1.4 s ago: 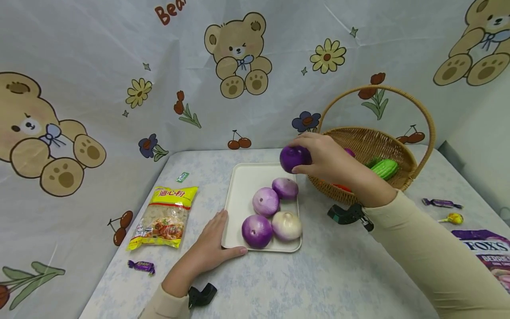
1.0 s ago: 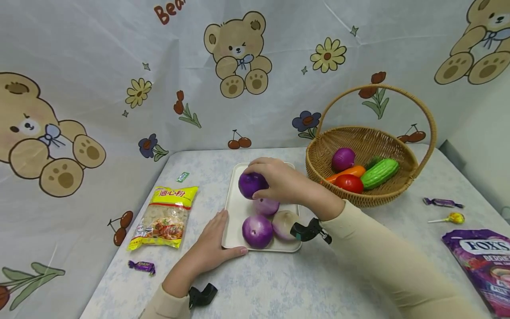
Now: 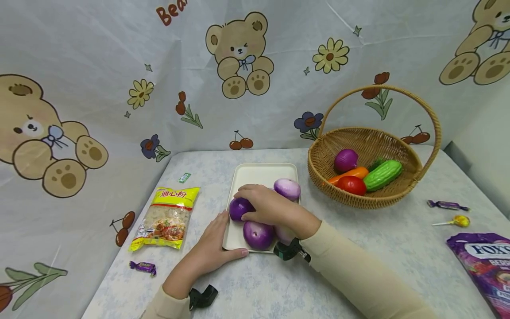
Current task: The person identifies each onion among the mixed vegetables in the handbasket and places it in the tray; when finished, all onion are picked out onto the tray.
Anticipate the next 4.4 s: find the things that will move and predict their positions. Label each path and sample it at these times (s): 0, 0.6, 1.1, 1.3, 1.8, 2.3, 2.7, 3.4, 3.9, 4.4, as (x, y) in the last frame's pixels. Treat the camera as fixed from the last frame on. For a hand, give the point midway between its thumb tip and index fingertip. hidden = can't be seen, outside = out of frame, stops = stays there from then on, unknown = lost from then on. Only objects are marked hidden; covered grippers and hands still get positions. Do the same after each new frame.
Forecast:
right hand: (241, 208) (244, 205) (275, 184) (290, 174) (322, 144) (339, 135) (339, 140) (339, 157) (341, 160) (342, 155)

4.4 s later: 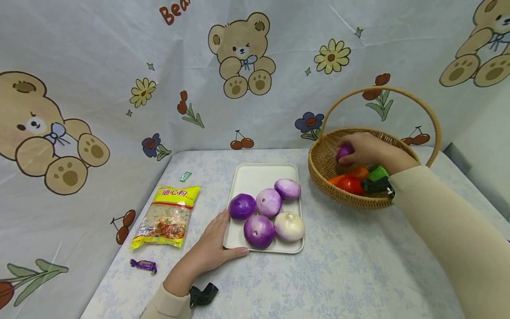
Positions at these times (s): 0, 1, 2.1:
small magenta onion: (346, 155) (290, 161) (257, 186)
right hand: (342, 155) (286, 161) (256, 183)

